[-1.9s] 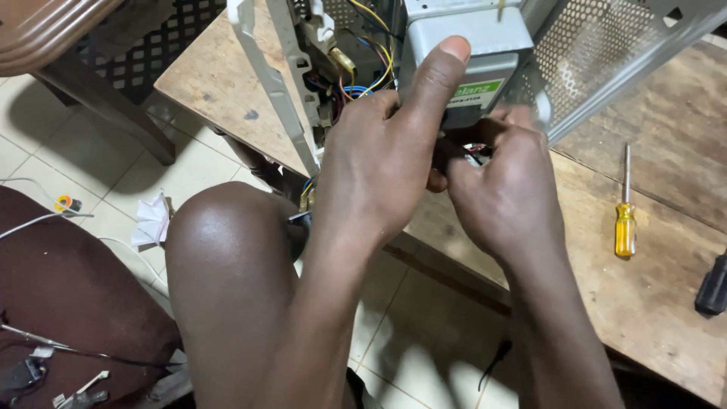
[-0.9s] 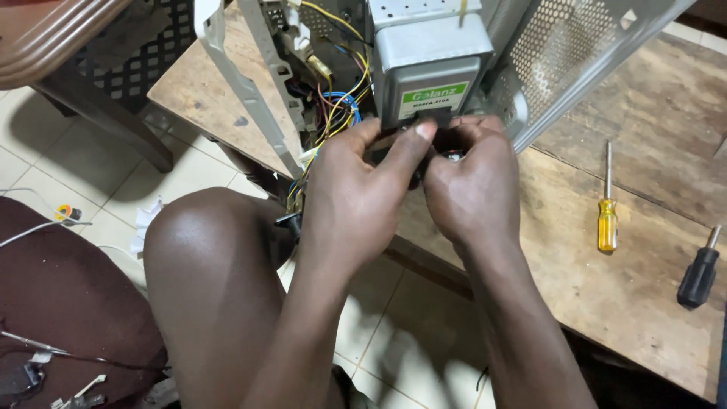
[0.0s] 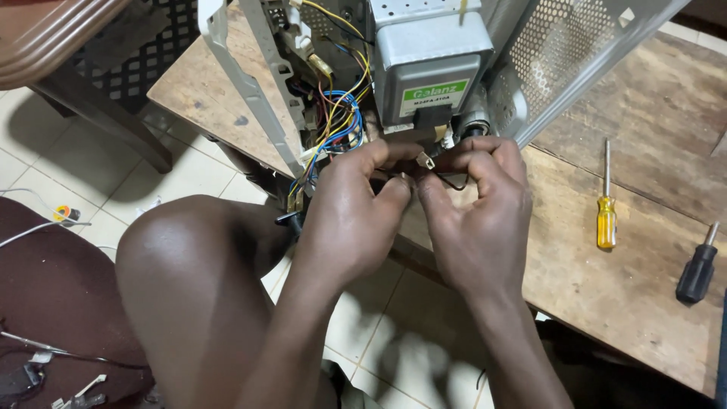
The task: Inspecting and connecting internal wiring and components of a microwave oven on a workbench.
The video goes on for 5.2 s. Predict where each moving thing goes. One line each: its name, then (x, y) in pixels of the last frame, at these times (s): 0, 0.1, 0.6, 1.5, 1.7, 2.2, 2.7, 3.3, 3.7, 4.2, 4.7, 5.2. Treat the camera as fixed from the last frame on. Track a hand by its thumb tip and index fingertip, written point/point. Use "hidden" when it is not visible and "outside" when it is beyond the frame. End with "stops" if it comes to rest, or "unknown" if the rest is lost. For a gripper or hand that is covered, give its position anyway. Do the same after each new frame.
red double wire with white connector: (406, 178) (404, 180) (405, 172) (406, 156) (409, 145) (401, 176) stops
red wire with white connector: (426, 160) (425, 164) (425, 171) (430, 144) (427, 163) stops
left hand: (395, 185)/(419, 157) (395, 184)/(420, 159) (385, 188)/(419, 164) (399, 165)/(405, 146) (395, 159)/(392, 143) (415, 194)/(393, 216) (404, 240)/(389, 246) (446, 246)/(413, 226) (452, 252)/(422, 230) (445, 244)/(424, 235) (455, 222)/(436, 217) (455, 219)/(440, 222)
right hand: (433, 177)/(436, 175) (433, 180)/(438, 173) (425, 180)/(432, 165) (442, 161)/(444, 144) (467, 196)/(478, 172) (509, 299)/(506, 292) (512, 305)/(506, 301) (500, 302)/(498, 298) (493, 155)/(486, 137) (459, 127)/(482, 118) (485, 124)/(465, 124) (465, 130)/(498, 129)

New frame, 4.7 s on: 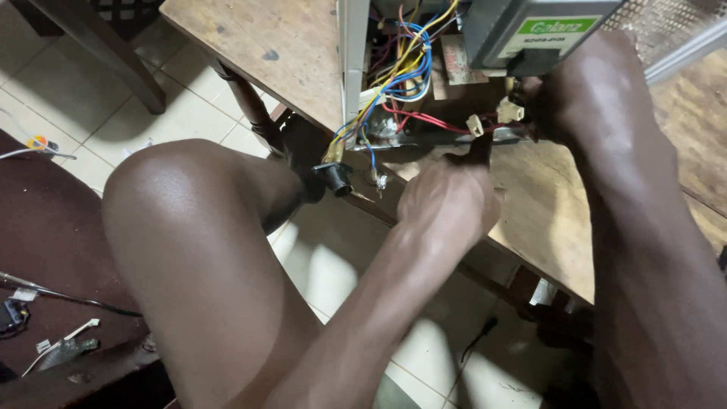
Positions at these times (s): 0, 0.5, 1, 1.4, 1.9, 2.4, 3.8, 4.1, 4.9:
left hand: (510, 194)/(481, 188) (509, 191)/(483, 194) (516, 200)/(489, 198) (517, 192)/(488, 185) (541, 237)/(530, 163) (502, 187)/(491, 211) (366, 143)/(356, 99) (345, 106)/(343, 86) outside
right hand: (559, 90)/(537, 88) (527, 96)/(565, 99) (525, 97)/(555, 101) (543, 131)/(552, 110) (646, 267)/(640, 258) (611, 282)/(609, 276) (441, 257)/(442, 239) (507, 301)/(503, 289) (596, 240)/(593, 241)

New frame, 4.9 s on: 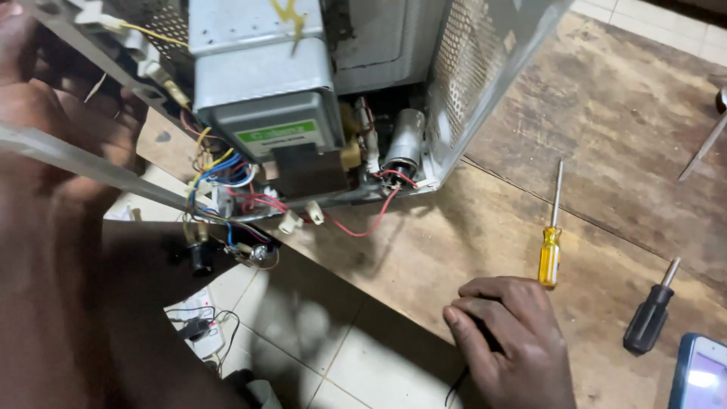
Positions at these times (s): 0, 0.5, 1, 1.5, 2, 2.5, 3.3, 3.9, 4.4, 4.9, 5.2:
left hand: (24, 4)/(47, 32) (56, 110)/(59, 117) (74, 44)/(96, 68) (128, 124)/(138, 140) (169, 135)/(143, 174) (168, 156)/(155, 175) outside/(42, 126) (143, 194)/(130, 183) (255, 216)/(112, 158) (249, 202)/(123, 168) (258, 197)/(117, 165)
right hand: (451, 307)/(452, 307) (454, 295)/(461, 302) (443, 296)/(454, 303) (434, 298)/(443, 306) (428, 286)/(440, 302) (432, 302)/(440, 301) (427, 302)/(434, 299) (329, 255)/(336, 212) (330, 256)/(331, 212) (319, 245)/(334, 222) (316, 244)/(330, 220)

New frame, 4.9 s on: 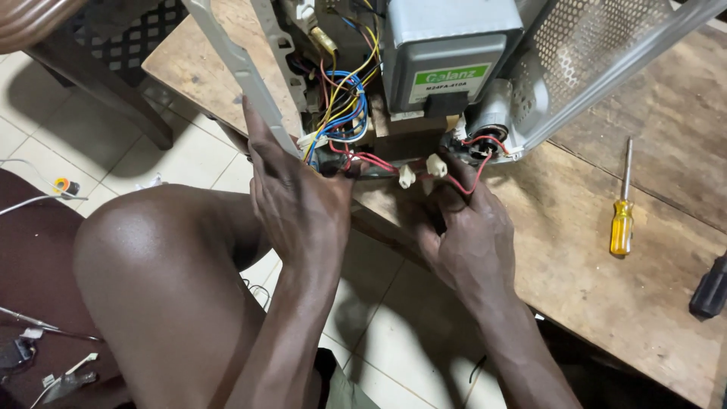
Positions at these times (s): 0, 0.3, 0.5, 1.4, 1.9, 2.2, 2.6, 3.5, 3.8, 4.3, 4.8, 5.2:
left hand: (342, 163)/(246, 117) (346, 160)/(241, 114) (339, 159)/(249, 113) (416, 197)/(394, 177) (421, 195)/(402, 181) (421, 197)/(403, 178) (422, 201)/(399, 174) (426, 190)/(390, 162) (423, 191)/(389, 156) (425, 196)/(395, 163) (428, 198)/(402, 175) (411, 217)/(394, 185)
right hand: (409, 206)/(424, 184) (408, 204)/(424, 182) (409, 203)/(423, 182) (420, 220)/(426, 197) (423, 218)/(415, 185) (427, 217)/(414, 184) (429, 218)/(415, 183) (449, 215)/(437, 166) (435, 211)/(420, 172) (444, 226)/(417, 180) (443, 219)/(418, 177) (435, 216)/(426, 187)

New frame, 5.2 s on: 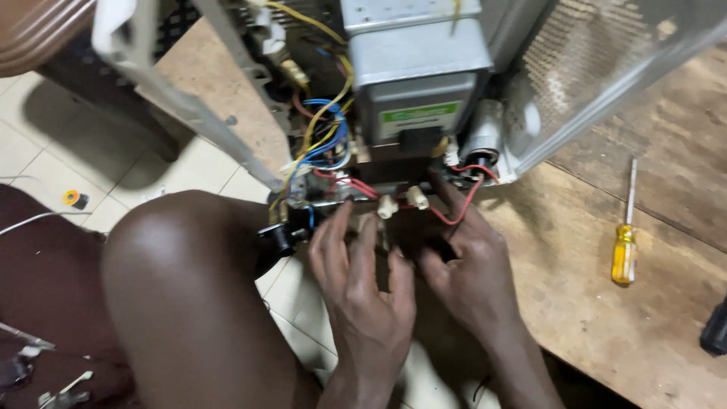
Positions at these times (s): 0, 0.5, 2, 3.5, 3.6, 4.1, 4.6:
left hand: (390, 247)/(372, 215) (381, 253)/(360, 216) (354, 203)/(362, 200) (355, 204)/(349, 200) (355, 203)/(348, 198) (367, 197)/(369, 206) (358, 210)/(367, 207)
right hand: (419, 244)/(409, 214) (413, 242)/(409, 232) (413, 238)/(407, 220) (408, 239)/(405, 216) (405, 238)/(403, 208) (407, 241)/(406, 231) (408, 242)/(401, 231)

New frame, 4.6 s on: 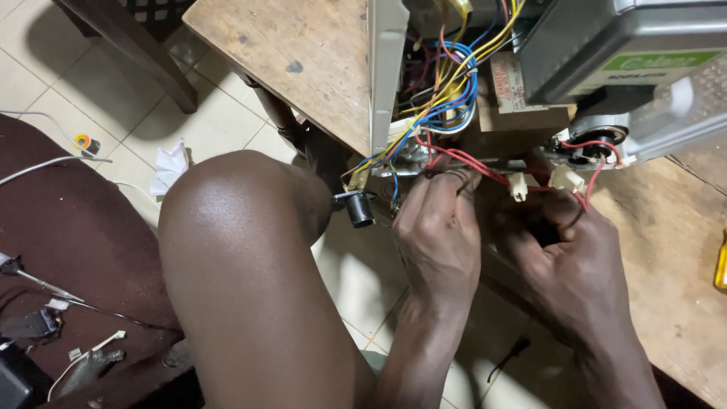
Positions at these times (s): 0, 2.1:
left hand: (457, 181)/(470, 179) (456, 163)/(430, 161)
right hand: (507, 222)/(498, 210) (643, 96)/(613, 102)

